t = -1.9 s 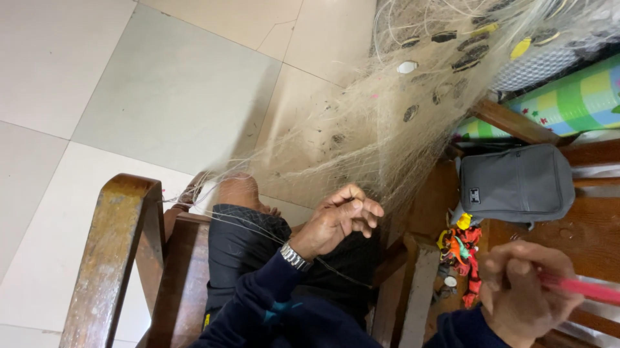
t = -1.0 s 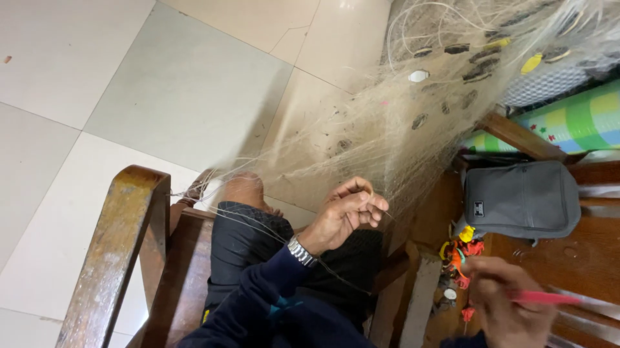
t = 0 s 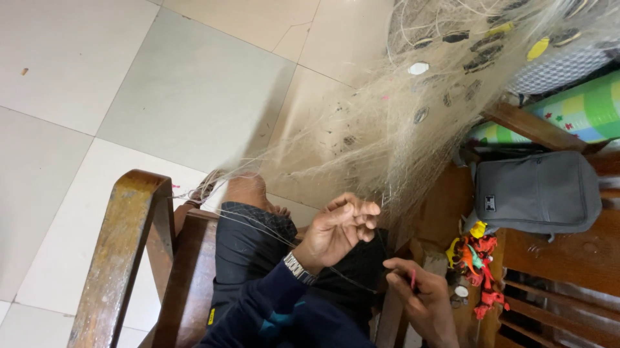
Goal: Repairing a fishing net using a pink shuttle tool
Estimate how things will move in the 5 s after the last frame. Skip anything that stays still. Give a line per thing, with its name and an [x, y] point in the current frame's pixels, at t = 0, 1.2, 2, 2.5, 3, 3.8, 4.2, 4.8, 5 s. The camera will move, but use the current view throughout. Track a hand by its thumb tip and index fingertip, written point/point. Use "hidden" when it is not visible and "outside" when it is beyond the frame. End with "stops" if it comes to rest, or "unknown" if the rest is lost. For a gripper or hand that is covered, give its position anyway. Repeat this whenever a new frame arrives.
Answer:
pink netting shuttle: [413, 281] [450, 234] [433, 222] [429, 224] [425, 228] [381, 213] [374, 206] [287, 301] hidden
translucent fishing net with floats: [420, 113] [405, 112] [409, 111] [413, 112] [417, 113] [416, 114] [417, 115] stops
left hand: [354, 209]/[358, 211] [350, 210]/[338, 211] [345, 199]/[330, 201] [343, 196]/[331, 200] [350, 196]/[330, 201] [358, 203]/[336, 204] [364, 207]/[342, 208] [354, 202]/[335, 205] [347, 212]/[333, 208]
right hand: [390, 277]/[385, 267] [426, 212]/[423, 210] [414, 208]/[410, 211] [408, 212]/[406, 213] [404, 220]/[402, 216] [387, 221]/[382, 209] [383, 216]/[381, 200] [252, 341]/[234, 331] [245, 347]/[234, 339]

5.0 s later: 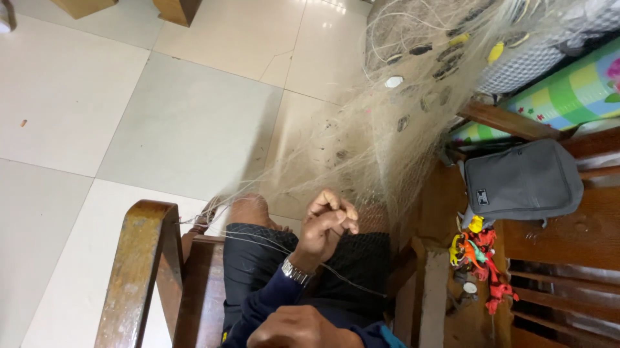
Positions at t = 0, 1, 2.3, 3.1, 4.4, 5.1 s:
pink netting shuttle: hidden hidden [377, 213] [353, 204] outside [279, 345]
left hand: [346, 214]/[333, 212] [340, 214]/[337, 224] [341, 213]/[342, 222] [354, 216]/[354, 220] [336, 226]/[343, 227] [334, 227]/[343, 229]
right hand: outside/[254, 346] [219, 345]/[202, 337] [387, 219]/[385, 209] [358, 210]/[356, 201] outside [282, 338]/[275, 343]

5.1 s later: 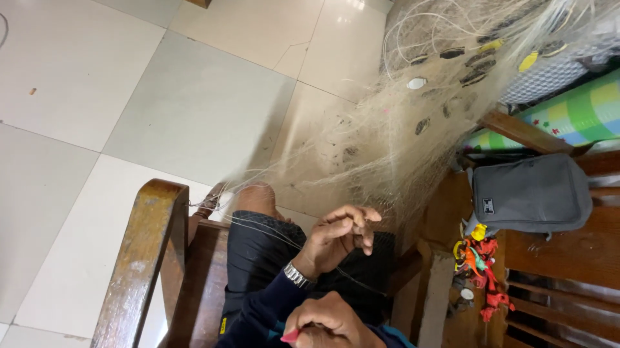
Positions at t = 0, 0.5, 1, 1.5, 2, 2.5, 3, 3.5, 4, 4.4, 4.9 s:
pink netting shuttle: [292, 336] [277, 343] [262, 342] [259, 313] [254, 308] [257, 321] [251, 323] [387, 229] [372, 223] [376, 228] [377, 224]
translucent fishing net with floats: [420, 123] [415, 126] [419, 126] [416, 124] [418, 122] [420, 122] [427, 123] [430, 124] [435, 125] [435, 126] [431, 121]
left hand: [352, 225]/[360, 227] [344, 218]/[350, 225] [356, 235]/[356, 227] [357, 230]/[357, 219] [360, 241]/[361, 224] [353, 220]/[357, 218] [371, 229]/[368, 229] [362, 219]/[361, 223] [359, 217]/[362, 223] [363, 225]/[370, 227] [361, 222]/[361, 224]
right hand: [296, 330]/[287, 334] [280, 340]/[277, 344] [270, 337]/[265, 338] [261, 313]/[261, 313] [256, 309]/[255, 307] [265, 320]/[261, 318] [264, 320]/[253, 317] [393, 233]/[390, 226] [379, 226]/[376, 218] [380, 230]/[380, 225] [377, 230]/[374, 224]

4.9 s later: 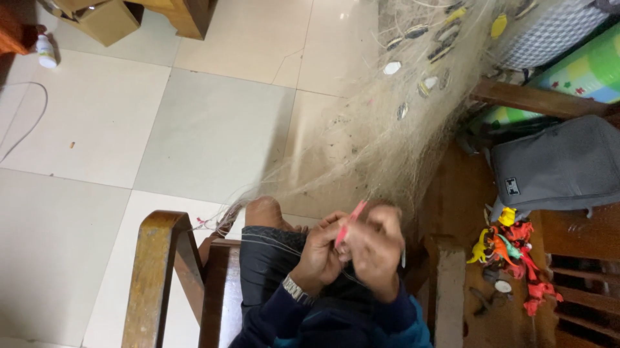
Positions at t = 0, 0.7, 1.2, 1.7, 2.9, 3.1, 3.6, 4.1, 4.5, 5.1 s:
pink netting shuttle: [349, 224] [317, 319] hidden hidden [373, 244] [369, 232] [362, 238] [370, 233] [386, 239] [384, 235]
translucent fishing net with floats: [401, 108] [398, 108] [398, 109] [394, 111] [385, 110] [390, 111] [394, 111] [390, 112] stops
left hand: [347, 222]/[348, 224] [338, 217]/[345, 218] [334, 218]/[339, 218] [330, 221]/[335, 219] [347, 220]/[336, 218] [346, 224]/[336, 222] [346, 224]/[334, 221] [345, 226]/[334, 221] [356, 224]/[346, 224] [350, 217]/[342, 216]
right hand: [349, 230]/[345, 224] [307, 337]/[305, 344] [379, 326]/[388, 326] outside/[524, 330] [374, 239]/[372, 237] [364, 213]/[350, 211] [383, 215]/[346, 213] [364, 215]/[361, 224] [371, 230]/[374, 238] [366, 223]/[366, 223]

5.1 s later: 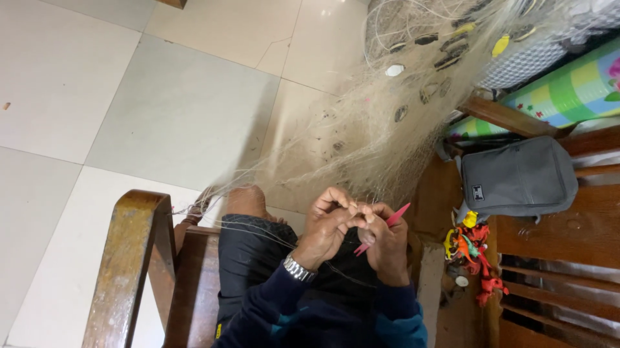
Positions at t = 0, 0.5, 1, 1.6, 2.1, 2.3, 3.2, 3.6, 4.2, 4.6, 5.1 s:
pink netting shuttle: [383, 228] [391, 290] outside [224, 342] [206, 314] [204, 305] [398, 174] [373, 183] [354, 192] [348, 191] [355, 199]
translucent fishing net with floats: [400, 111] [396, 114] [386, 116] [386, 118] [385, 116] [384, 115] [384, 114] [390, 115] [393, 115] stops
left hand: [354, 208]/[346, 207] [353, 216]/[345, 211] [332, 219]/[331, 212] [337, 220]/[330, 213] [338, 225]/[330, 210] [331, 216]/[327, 206] [333, 204]/[339, 207] [337, 203]/[342, 203] [339, 204]/[345, 201] [327, 203]/[338, 195] [329, 207]/[346, 198]
right hand: [366, 215]/[365, 216] [389, 294]/[363, 297] outside/[253, 340] [228, 344]/[231, 335] [219, 312]/[207, 306] [221, 304]/[208, 299] [385, 190]/[363, 188] [374, 192]/[356, 188] [330, 216]/[323, 212] [323, 213]/[324, 211] [336, 228]/[340, 225]

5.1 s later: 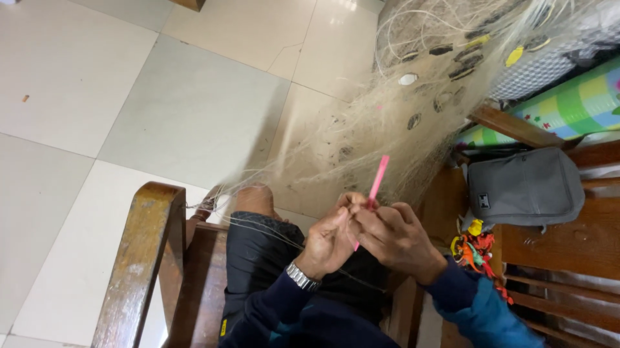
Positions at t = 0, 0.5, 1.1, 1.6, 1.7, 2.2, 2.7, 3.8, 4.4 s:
pink netting shuttle: [372, 200] [334, 276] [339, 310] [474, 301] [501, 291] [408, 276] [364, 262] [392, 269] [392, 250]
translucent fishing net with floats: [413, 119] [413, 118] [415, 119] [415, 120] [415, 123] [418, 117] [423, 122] [426, 122] [434, 124]
left hand: [345, 208]/[361, 200] [342, 210]/[355, 205] [335, 205]/[344, 200] [327, 196]/[331, 199] [330, 199]/[333, 202] [342, 201]/[329, 196] [338, 193]/[326, 194] [329, 185]/[317, 184] [332, 184]/[319, 185]
right hand: [353, 228]/[356, 226] [325, 318]/[318, 315] [345, 342]/[341, 342] outside/[531, 324] [573, 342]/[543, 313] [406, 282]/[389, 273] [365, 265]/[357, 277] [397, 277]/[385, 272] [394, 259]/[390, 255]

